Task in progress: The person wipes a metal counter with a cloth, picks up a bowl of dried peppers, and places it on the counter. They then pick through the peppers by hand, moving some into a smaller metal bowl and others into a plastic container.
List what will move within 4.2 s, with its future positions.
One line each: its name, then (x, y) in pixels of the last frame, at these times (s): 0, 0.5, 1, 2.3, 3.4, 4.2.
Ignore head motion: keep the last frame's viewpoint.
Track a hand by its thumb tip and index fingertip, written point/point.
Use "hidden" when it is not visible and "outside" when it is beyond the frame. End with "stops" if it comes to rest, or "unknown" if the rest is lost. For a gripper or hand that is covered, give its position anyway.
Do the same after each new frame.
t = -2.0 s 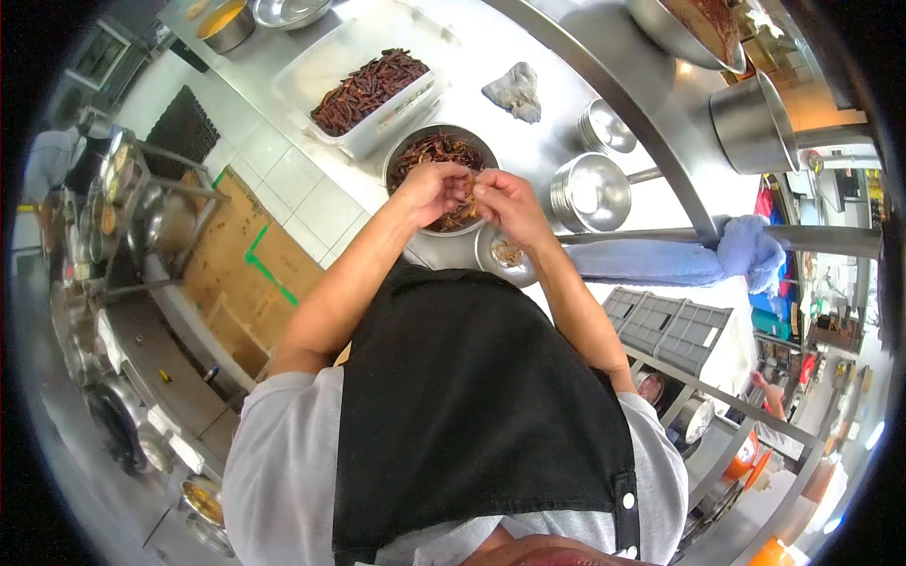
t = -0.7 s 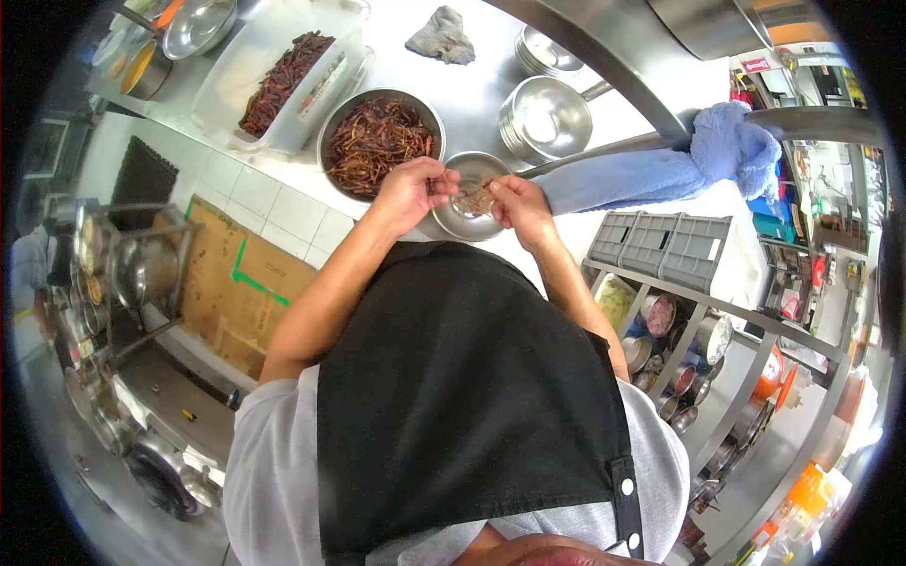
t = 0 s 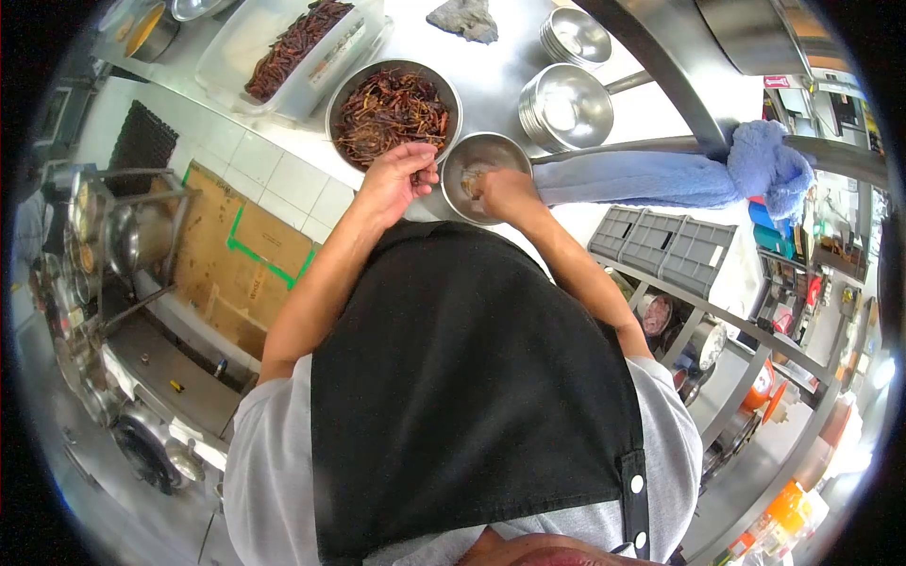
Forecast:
bunch of dried red peppers: (423, 177) (441, 165) (488, 183) hidden hidden hidden
bunch of dried red peppers: hidden hidden hidden (388, 103) (390, 109) (369, 122)
left hand: (427, 154)/(431, 152) (439, 158)/(444, 158) (481, 182)/(483, 178) (354, 96)/(362, 96) (376, 92)/(386, 100) (373, 107)/(382, 111)
right hand: (489, 196)/(485, 194) (484, 201)/(480, 190) (495, 182)/(493, 185) (398, 102)/(399, 105) (412, 96)/(409, 102) (410, 105)/(407, 118)

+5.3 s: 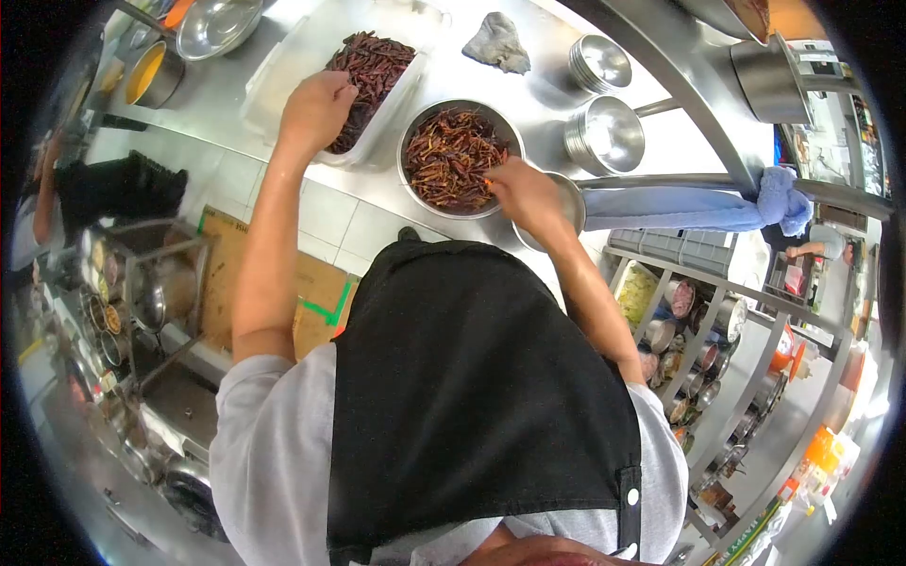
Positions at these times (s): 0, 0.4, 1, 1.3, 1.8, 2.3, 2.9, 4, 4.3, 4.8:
bunch of dried red peppers: hidden hidden (487, 142) (494, 158) (454, 158) (483, 158) (485, 165) (493, 170) (516, 180) (507, 179)
left hand: (352, 90)/(344, 89) (354, 116)/(346, 111) (465, 153)/(466, 140) (485, 159)/(487, 155) (454, 148)/(457, 145) (478, 155)/(481, 156) (479, 157)/(481, 156) (494, 164)/(496, 170) (513, 178)/(517, 183) (510, 176)/(513, 181)
right hand: (501, 185)/(491, 175) (451, 174)/(446, 169) (517, 132)/(506, 134) (516, 145)/(505, 147) (520, 145)/(512, 145) (493, 156)/(490, 156) (521, 161)/(514, 159) (510, 170)/(505, 175) (533, 185)/(523, 187) (560, 202)/(553, 204)

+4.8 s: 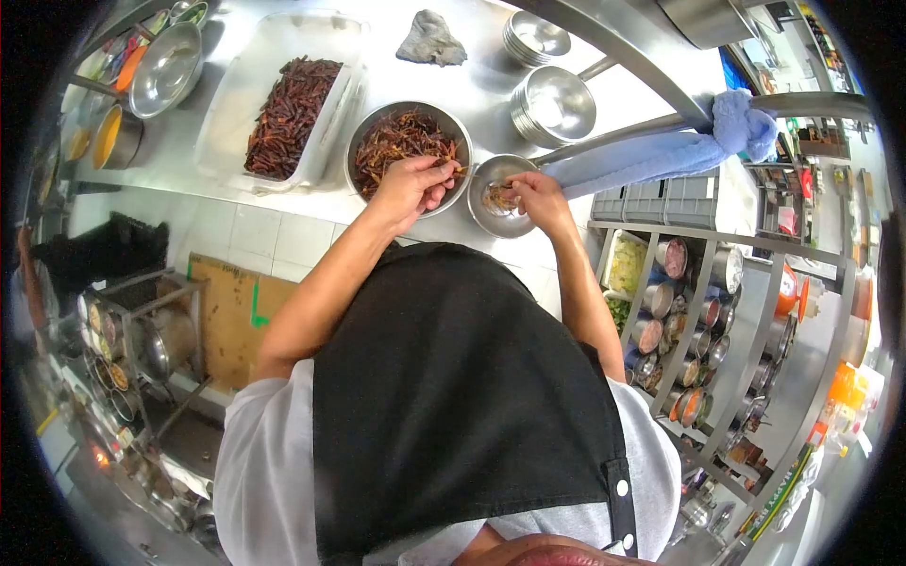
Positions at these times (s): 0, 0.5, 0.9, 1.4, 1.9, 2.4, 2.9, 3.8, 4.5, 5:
bunch of dried red peppers: (449, 170) (449, 172) (450, 168) (442, 173) (461, 172) (475, 181) (469, 196) hidden hidden hidden
left hand: (450, 165)/(456, 170) (445, 165)/(452, 167) (446, 161)/(454, 162) (442, 168)/(450, 170) (461, 175)/(467, 177) (478, 180)/(483, 189) (471, 203)/(473, 206) (294, 106)/(295, 99) (437, 166)/(434, 164) (435, 174)/(435, 173)
right hand: (513, 182)/(507, 185) (519, 190)/(516, 185) (506, 169)/(493, 172) (460, 174)/(458, 178) (477, 179)/(473, 182) (507, 186)/(506, 192) (491, 184)/(487, 192) (489, 173)/(485, 143) (457, 156)/(452, 138) (448, 184)/(449, 192)

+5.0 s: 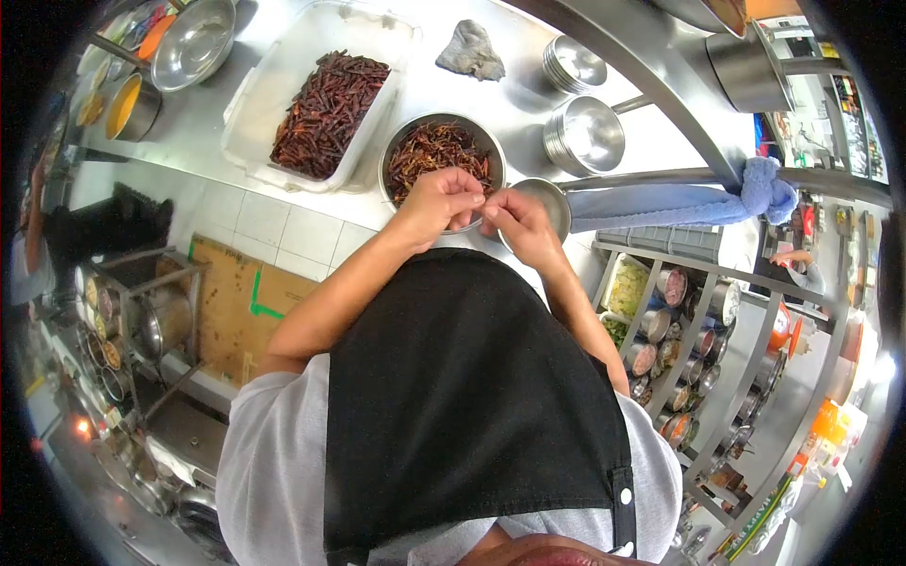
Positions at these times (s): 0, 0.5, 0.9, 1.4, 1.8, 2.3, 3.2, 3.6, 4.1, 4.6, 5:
bunch of dried red peppers: hidden hidden hidden (495, 213) (463, 243) (436, 237) (450, 239) (417, 253) (477, 226) (444, 275) (410, 281)
left hand: (480, 196)/(478, 194) (324, 120)/(317, 112) (416, 195)/(408, 187) (492, 211)/(496, 210) (461, 228)/(469, 234) (436, 220)/(441, 218) (447, 220)/(452, 224) (407, 231)/(417, 239) (478, 222)/(483, 223) (443, 258)/(451, 261) (402, 259)/(412, 268)
right hand: (490, 208)/(489, 214) (513, 199)/(517, 198) (471, 184)/(480, 181) (510, 217)/(499, 206) (515, 212)/(515, 206) (473, 175)/(480, 175) (517, 223)/(516, 221) (456, 193)/(464, 190) (491, 211)/(490, 211) (507, 222)/(509, 217) (429, 217)/(430, 212)

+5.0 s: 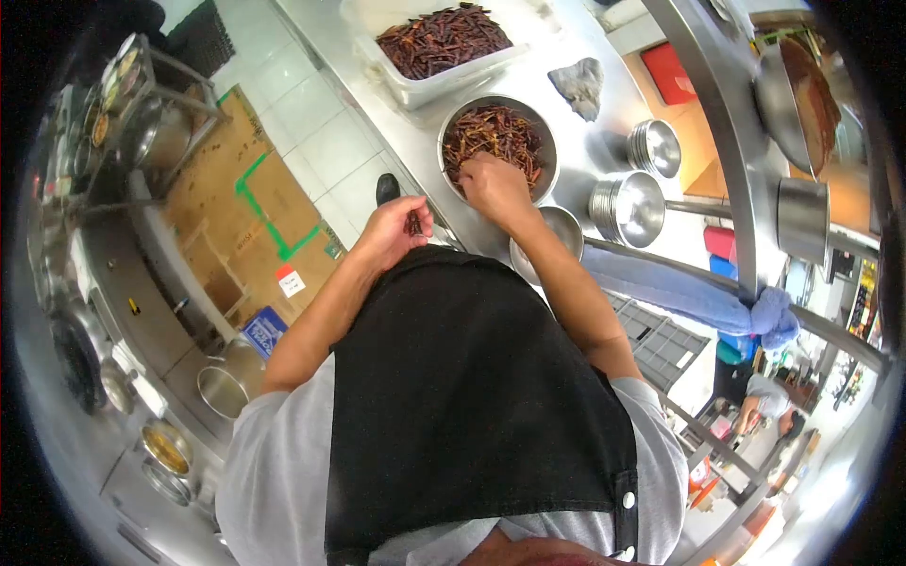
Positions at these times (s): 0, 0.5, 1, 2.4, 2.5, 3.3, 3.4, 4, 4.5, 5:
bunch of dried red peppers: (413, 222) (498, 213) (456, 232) (507, 189) (510, 196) (519, 234) (512, 236) (439, 193) (483, 179) (420, 174)
left hand: (420, 197)/(424, 211) (503, 211)/(505, 214) (472, 219)/(475, 225) (513, 173)/(512, 178) (514, 177)/(514, 187) (531, 224)/(529, 230) (529, 221)/(528, 229) (458, 175)/(461, 187) (489, 157)/(494, 167) (437, 153)/(438, 163)
right hand: (468, 179)/(470, 177) (517, 207)/(515, 206) (542, 221)/(545, 218) (521, 185)/(519, 192) (527, 195)/(523, 201) (531, 243)/(526, 243) (542, 248)/(537, 248) (503, 146)/(506, 144) (509, 174)/(505, 184) (489, 147)/(493, 141)

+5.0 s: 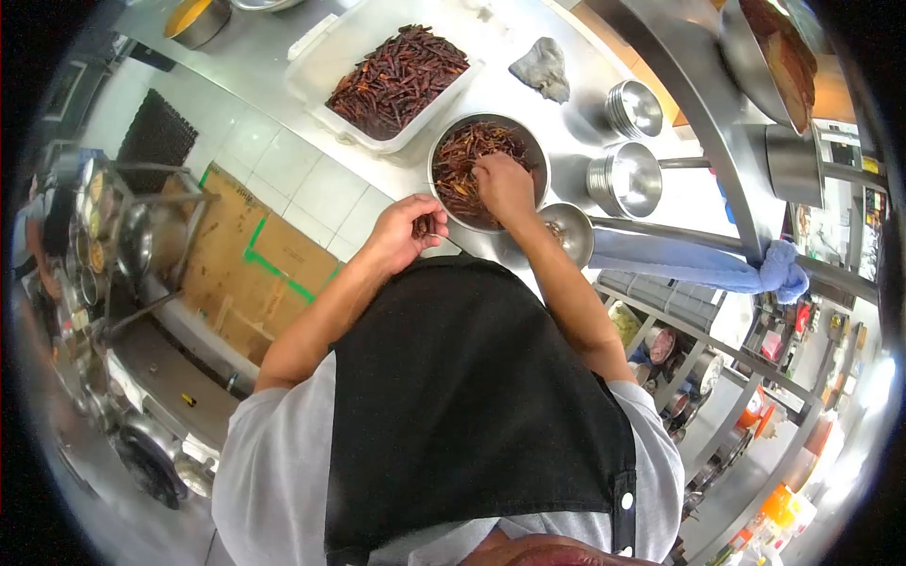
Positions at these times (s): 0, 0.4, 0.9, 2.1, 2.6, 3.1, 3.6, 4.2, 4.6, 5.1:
bunch of dried red peppers: (423, 225) (473, 210) (448, 224) (480, 207) (489, 197) (492, 203) (502, 208) hidden hidden hidden
left hand: (432, 200)/(436, 209) (479, 189)/(481, 196) (456, 202)/(461, 208) (498, 193)/(495, 198) (492, 175)/(492, 186) (498, 187)/(504, 196) (508, 200)/(511, 201) (443, 92)/(437, 93) (415, 73)/(410, 66) (451, 162)/(450, 156)
right hand: (478, 172)/(479, 164) (498, 200)/(496, 203) (542, 216)/(541, 216) (531, 190)/(531, 186) (505, 195)/(502, 207) (505, 209)/(497, 216) (510, 217)/(505, 223) (565, 234)/(563, 226) (487, 198)/(494, 198) (503, 182)/(504, 188)

